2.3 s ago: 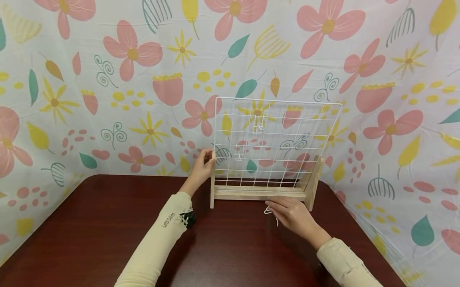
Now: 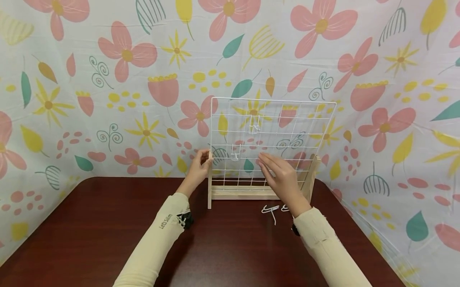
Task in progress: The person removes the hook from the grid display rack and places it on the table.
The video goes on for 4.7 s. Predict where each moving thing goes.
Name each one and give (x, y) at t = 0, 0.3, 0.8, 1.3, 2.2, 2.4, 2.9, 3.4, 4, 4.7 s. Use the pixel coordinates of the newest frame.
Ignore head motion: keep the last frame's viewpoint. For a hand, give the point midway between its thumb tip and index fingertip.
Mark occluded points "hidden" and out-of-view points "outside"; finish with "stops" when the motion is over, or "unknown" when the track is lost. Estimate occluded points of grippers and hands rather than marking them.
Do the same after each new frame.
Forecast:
white wire hook: (254, 125) (254, 125) (254, 125) (254, 125) (254, 125) (255, 124) (256, 121) (258, 120) (261, 132) (262, 147)
right hand: (267, 160) (268, 152) (269, 141) (268, 133) (263, 128) (263, 128) (263, 125) (266, 126) (270, 138) (271, 155)

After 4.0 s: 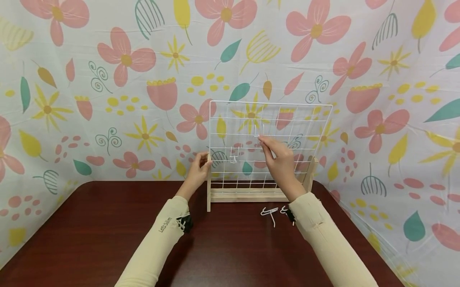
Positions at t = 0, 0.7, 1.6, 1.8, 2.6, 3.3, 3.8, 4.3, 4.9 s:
white wire hook: (259, 134) (260, 149) (261, 167) (258, 171) (253, 183) (252, 191) (252, 199) (251, 204) (250, 207)
right hand: (268, 140) (269, 157) (269, 175) (267, 179) (263, 191) (261, 199) (261, 207) (261, 212) (259, 216)

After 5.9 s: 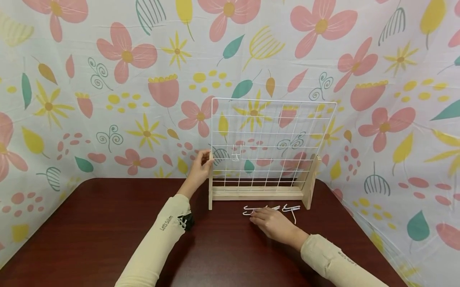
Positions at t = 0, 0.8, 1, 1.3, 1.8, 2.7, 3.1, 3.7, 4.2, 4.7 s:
right hand: (259, 221) (260, 230) (259, 230) (257, 229) (255, 223) (252, 189) (251, 178) (249, 165) (244, 158) (241, 159)

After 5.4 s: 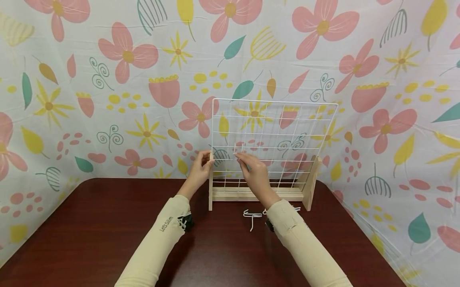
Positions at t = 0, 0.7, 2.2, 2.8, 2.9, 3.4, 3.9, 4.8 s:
white wire hook: (237, 151) (236, 150) (237, 176) (234, 184) (233, 186) (231, 196) (228, 204) (229, 211)
right hand: (244, 157) (244, 157) (245, 184) (242, 191) (242, 193) (240, 204) (238, 212) (237, 219)

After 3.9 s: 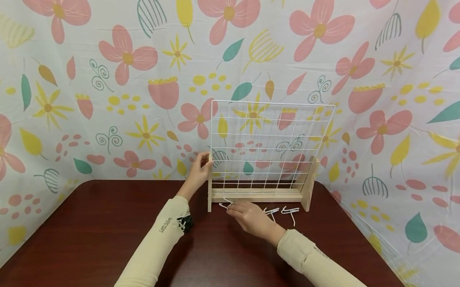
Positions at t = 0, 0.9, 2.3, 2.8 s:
white wire hook: (227, 205) (228, 212) stops
right hand: (237, 213) (237, 220) (233, 227) (233, 227)

